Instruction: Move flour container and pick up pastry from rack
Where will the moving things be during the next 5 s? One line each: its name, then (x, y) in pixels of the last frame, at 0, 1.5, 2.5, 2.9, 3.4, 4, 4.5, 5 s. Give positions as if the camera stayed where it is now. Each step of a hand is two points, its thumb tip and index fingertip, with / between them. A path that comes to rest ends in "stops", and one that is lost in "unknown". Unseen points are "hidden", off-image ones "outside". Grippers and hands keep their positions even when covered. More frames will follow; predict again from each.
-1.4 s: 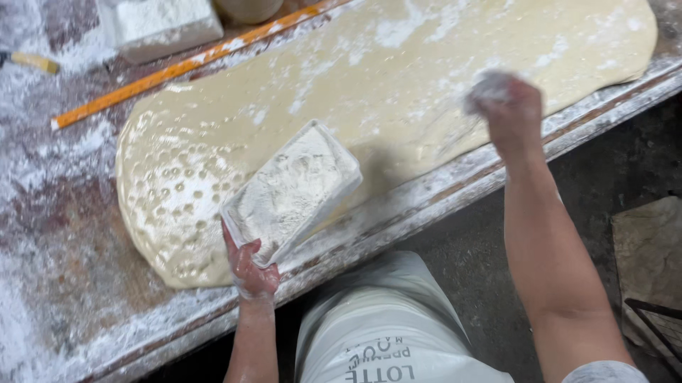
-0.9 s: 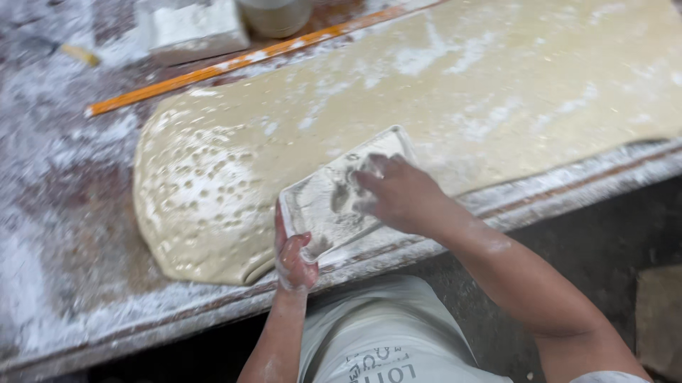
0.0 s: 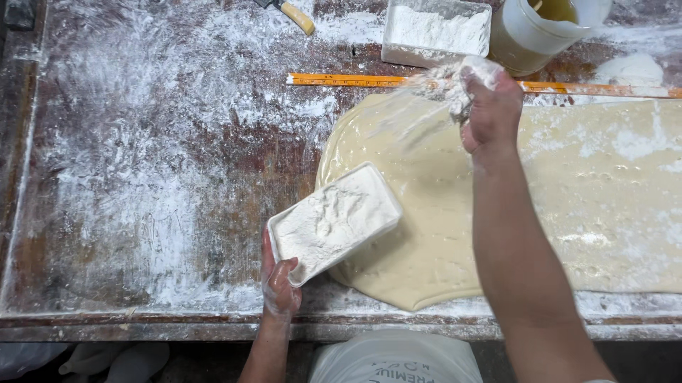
white rectangular flour tub: (335, 223) (312, 211) (295, 212) (322, 203) (366, 224) (349, 290) (352, 287) (441, 244)
left hand: (293, 269)/(274, 234) (265, 265)/(240, 240) (242, 255)/(223, 216) (269, 249)/(246, 209) (321, 281)/(299, 227) (291, 316)/(283, 267) (289, 308)/(287, 267) (395, 277)/(377, 233)
right hand: (466, 79)/(502, 79) (553, 149)/(575, 143) (433, 219)/(448, 205) (469, 243)/(480, 227) (560, 231)/(567, 216) (378, 275)/(377, 263) (385, 134)/(385, 128) (650, 158)/(666, 163)

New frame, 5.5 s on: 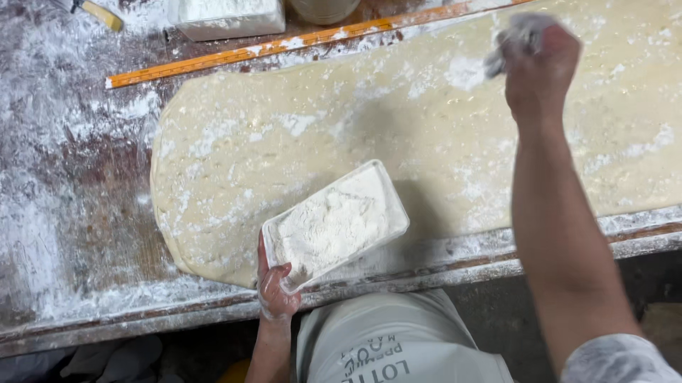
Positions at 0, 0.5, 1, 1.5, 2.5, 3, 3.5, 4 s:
white rectangular flour tub: (335, 224) (369, 229) (435, 211) (562, 163) (619, 124) (527, 148) (603, 133) (504, 172)
left hand: (292, 284)/(290, 281) (324, 266)/(307, 221) (387, 240)/(370, 200) (534, 207)/(487, 170) (593, 160)/(548, 129) (505, 197)/(469, 167) (574, 189)/(538, 144) (462, 225)/(436, 184)
right hand: (504, 37)/(505, 38) (405, 189)/(404, 184) (464, 214)/(454, 207) outside outside outside outside outside

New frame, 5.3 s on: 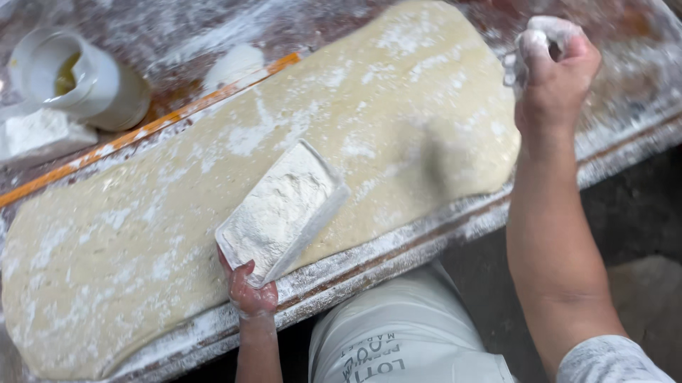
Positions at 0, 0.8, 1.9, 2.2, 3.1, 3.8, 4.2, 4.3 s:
white rectangular flour tub: (281, 212) (192, 269) (187, 285) (118, 329) outside (127, 270) (196, 165) (194, 128)
left hand: (250, 272)/(227, 245) (169, 344)/(146, 320) (162, 359)/(138, 339) outside/(66, 377) outside (116, 326)/(91, 300) (176, 229)/(148, 209) (186, 234)/(170, 216)
right hand: (527, 38)/(535, 37) (332, 162)/(334, 157) (245, 140)/(248, 133) (208, 133)/(216, 114) (4, 291)/(1, 277) (102, 288)/(152, 249) (218, 181)/(241, 158) (212, 143)/(249, 114)

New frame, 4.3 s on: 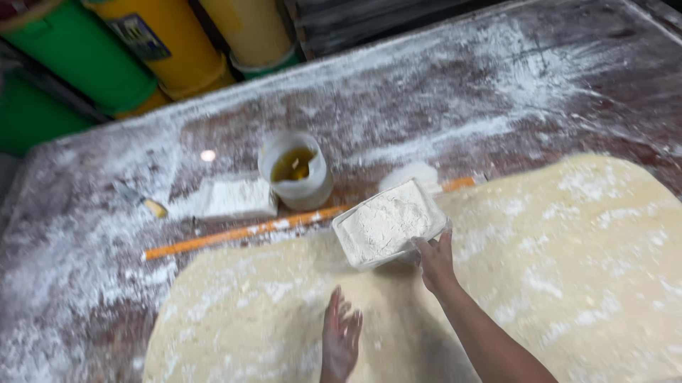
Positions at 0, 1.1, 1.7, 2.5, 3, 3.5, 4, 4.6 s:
white rectangular flour tub: (389, 224) (375, 171) stops
large rolled dough sheet: (458, 277) (458, 277) (458, 277) (412, 278) (416, 282) (416, 285) (399, 279) (402, 278)
left hand: (354, 323)/(337, 299) (378, 356)/(365, 330) outside outside (681, 357)/(668, 341) (626, 362)/(617, 342) (583, 237)/(559, 233) (587, 233)/(566, 233)
right hand: (417, 244)/(446, 224) (378, 314)/(378, 296) outside outside outside outside (680, 199)/(679, 207) (669, 236)/(671, 214)

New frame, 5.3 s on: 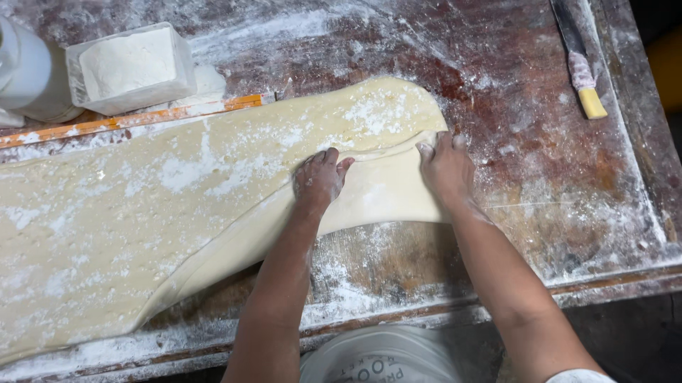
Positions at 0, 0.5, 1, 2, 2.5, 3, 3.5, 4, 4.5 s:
large rolled dough sheet: (186, 207) (180, 212) (163, 215) (155, 217) (156, 214) (158, 218) (158, 215) (166, 204) (166, 205)
left hand: (351, 166)/(334, 169) (316, 189)/(301, 169) (268, 231)/(246, 225) (266, 225)/(244, 219) (264, 225)/(248, 218) (258, 228)/(246, 219) (260, 192)/(246, 186) (207, 236)/(190, 225) (211, 207)/(193, 202)
right hand: (423, 154)/(440, 149) (359, 190)/(381, 158) (341, 192)/(367, 165) (340, 133)/(348, 131) (552, 320)/(544, 343) (506, 295)/(516, 278) (295, 206)/(313, 175) (280, 206)/(301, 173) (245, 217)/(269, 181)

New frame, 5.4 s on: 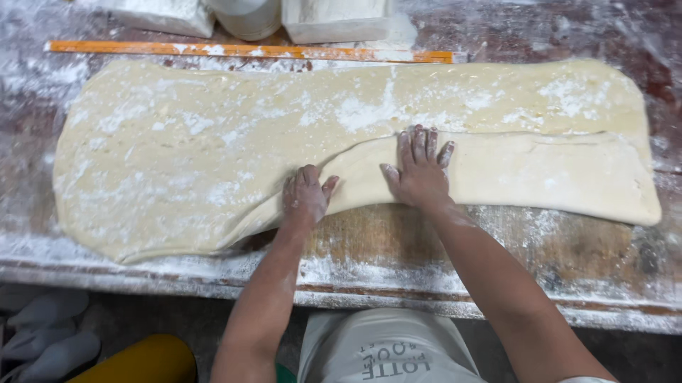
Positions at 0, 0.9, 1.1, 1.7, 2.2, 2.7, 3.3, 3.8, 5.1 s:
large rolled dough sheet: (352, 144) (328, 138) (333, 139) (319, 132) (317, 135) (301, 135) (281, 134) (249, 132) (191, 132)
left hand: (338, 183)/(317, 185) (274, 184)/(258, 169) (265, 202)/(244, 192) (262, 153)/(248, 145) (265, 152)/(250, 143) (204, 196)/(184, 191) (205, 138)/(194, 134) (116, 178)/(101, 165) (87, 174)/(78, 165)
right hand: (384, 169)/(403, 141) (338, 162)/(366, 138) (314, 172)/(336, 146) (332, 156)/(343, 138) (375, 169)/(378, 166) (472, 285)/(477, 289) (225, 157)/(249, 133) (204, 157)/(234, 131) (134, 155)/(161, 134)

